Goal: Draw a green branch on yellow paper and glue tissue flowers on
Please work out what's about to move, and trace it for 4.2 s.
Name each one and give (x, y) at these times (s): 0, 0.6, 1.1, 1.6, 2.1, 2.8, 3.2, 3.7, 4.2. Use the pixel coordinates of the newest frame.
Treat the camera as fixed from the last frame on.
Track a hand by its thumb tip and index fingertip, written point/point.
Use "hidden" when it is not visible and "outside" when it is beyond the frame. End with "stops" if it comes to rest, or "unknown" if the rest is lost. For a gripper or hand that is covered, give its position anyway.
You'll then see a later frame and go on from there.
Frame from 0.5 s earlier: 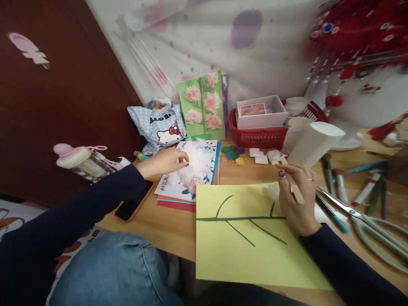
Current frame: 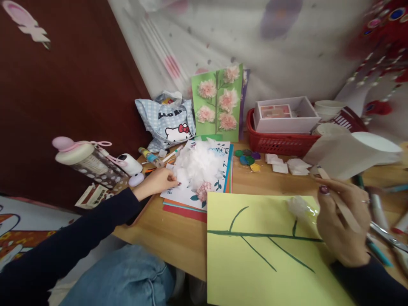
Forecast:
yellow paper with green branch: (271, 247) (271, 247) (271, 247) (271, 247) (271, 247) (271, 247) (271, 247) (287, 244) (272, 235)
pointed wooden stick: (339, 223) (348, 240) (353, 269) outside (398, 227) outside (400, 298) (383, 289) (370, 280)
small white tissue piece: (180, 183) (183, 178) (246, 216) (296, 246) (302, 251) (317, 238) (317, 231) (315, 228) (302, 222)
left hand: (181, 183)/(173, 185) (178, 176)/(178, 177) (245, 216)/(239, 219) (293, 243)/(288, 244) (296, 246)/(298, 255) (301, 229)/(308, 236) (297, 223)/(306, 230) (310, 237)/(280, 217) (305, 241)/(276, 198)

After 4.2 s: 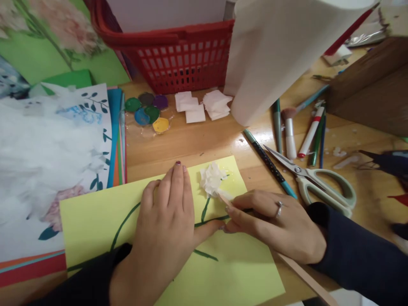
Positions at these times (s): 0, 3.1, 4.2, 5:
yellow paper with green branch: (172, 251) (178, 267) (178, 267) (177, 256)
pointed wooden stick: (284, 258) hidden (335, 261) (303, 243)
small white tissue piece: hidden outside (231, 211) (227, 208)
left hand: (223, 216)/(188, 169) outside (218, 210)/(222, 215) (219, 228)/(190, 170)

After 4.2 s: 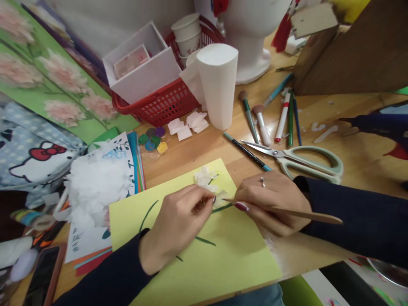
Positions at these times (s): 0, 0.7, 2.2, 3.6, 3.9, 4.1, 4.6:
yellow paper with green branch: (191, 251) (188, 241) (196, 228) (176, 223) stops
pointed wooden stick: (284, 212) (262, 204) hidden hidden hidden (269, 187) (314, 231)
small white tissue piece: (220, 198) (210, 194) hidden hidden hidden hidden hidden
small white tissue piece: hidden hidden hidden hidden (85, 198) (124, 235) (148, 247)
left hand: (209, 199)/(214, 202) (216, 215)/(187, 174) (220, 246)/(204, 185) (91, 206)/(97, 204) (78, 207)/(85, 207) (103, 239)/(114, 232) (143, 259)/(144, 243)
right hand: (243, 205)/(238, 213) (227, 198)/(220, 199) unknown

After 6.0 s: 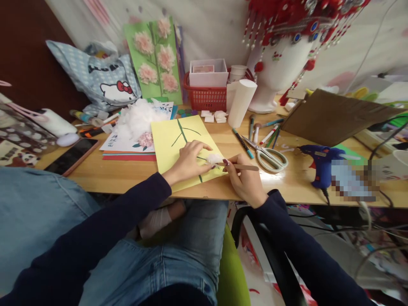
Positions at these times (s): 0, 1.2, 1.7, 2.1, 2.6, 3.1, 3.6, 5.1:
pointed wooden stick: (240, 167) (236, 167) (249, 167) (253, 163) (253, 161) (253, 159) (242, 167) (236, 169)
small white tissue piece: hidden hidden hidden hidden (142, 121) (170, 144) (204, 168) (213, 156)
left hand: (210, 165)/(210, 153) (212, 176)/(208, 148) (195, 140)/(195, 132) (132, 118)/(134, 113) (140, 117)/(141, 112) (161, 128)/(159, 134) (199, 165)/(198, 169) (205, 171)/(209, 150)
right hand: (225, 162)/(227, 167) (221, 163)/(223, 169) (233, 159)/(231, 165) (236, 154)/(234, 162) unknown

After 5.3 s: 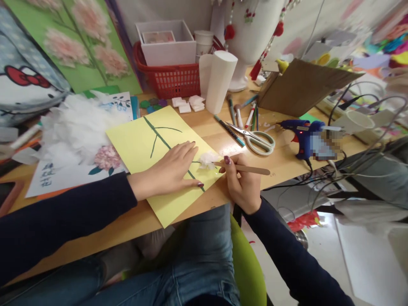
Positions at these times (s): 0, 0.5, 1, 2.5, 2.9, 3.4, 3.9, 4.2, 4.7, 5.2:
pointed wooden stick: (242, 168) (236, 167) (248, 167) (264, 180) (262, 181) (269, 181) (272, 178) (258, 179) (245, 174) (246, 183)
small white tissue piece: hidden hidden hidden hidden hidden hidden (74, 159) (158, 191) (208, 180) (208, 166)
left hand: (202, 184)/(199, 151) (202, 185)/(198, 154) (201, 184)/(198, 153) (83, 151)/(81, 146) (78, 151)/(76, 147) (92, 155)/(92, 152) (72, 158)/(69, 158) (156, 185)/(153, 185) (205, 173)/(205, 177) (205, 161)/(206, 164)
right hand: (226, 159)/(224, 168) (220, 161)/(219, 168) (232, 158)/(228, 166) (254, 168)/(241, 172) (252, 169)/(238, 173) (258, 168)/(244, 171) (264, 163)/(252, 171) (248, 167)/(236, 174) (231, 163)/(225, 170) (228, 171)/(224, 174)

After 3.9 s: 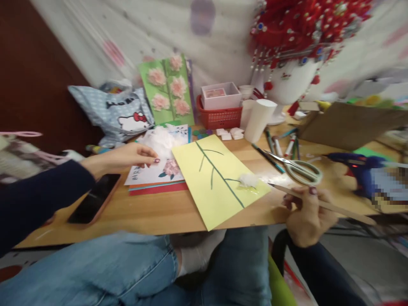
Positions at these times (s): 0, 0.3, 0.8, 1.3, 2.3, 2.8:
pointed wooden stick: (320, 203) (304, 203) (289, 198) (291, 206) (279, 200) (277, 198)
small white tissue piece: (160, 164) (216, 193) (250, 198) (249, 186) (251, 182) hidden
left hand: (160, 163)/(157, 163) (216, 188)/(211, 189) (247, 191)/(247, 195) (247, 181)/(248, 184) (240, 200)/(238, 173) (240, 200)/(240, 174)
right hand: (310, 187)/(297, 195) (293, 190)/(280, 196) (274, 185)/(267, 191) (272, 192)/(267, 194) (262, 189)/(257, 191) (263, 187)/(258, 190)

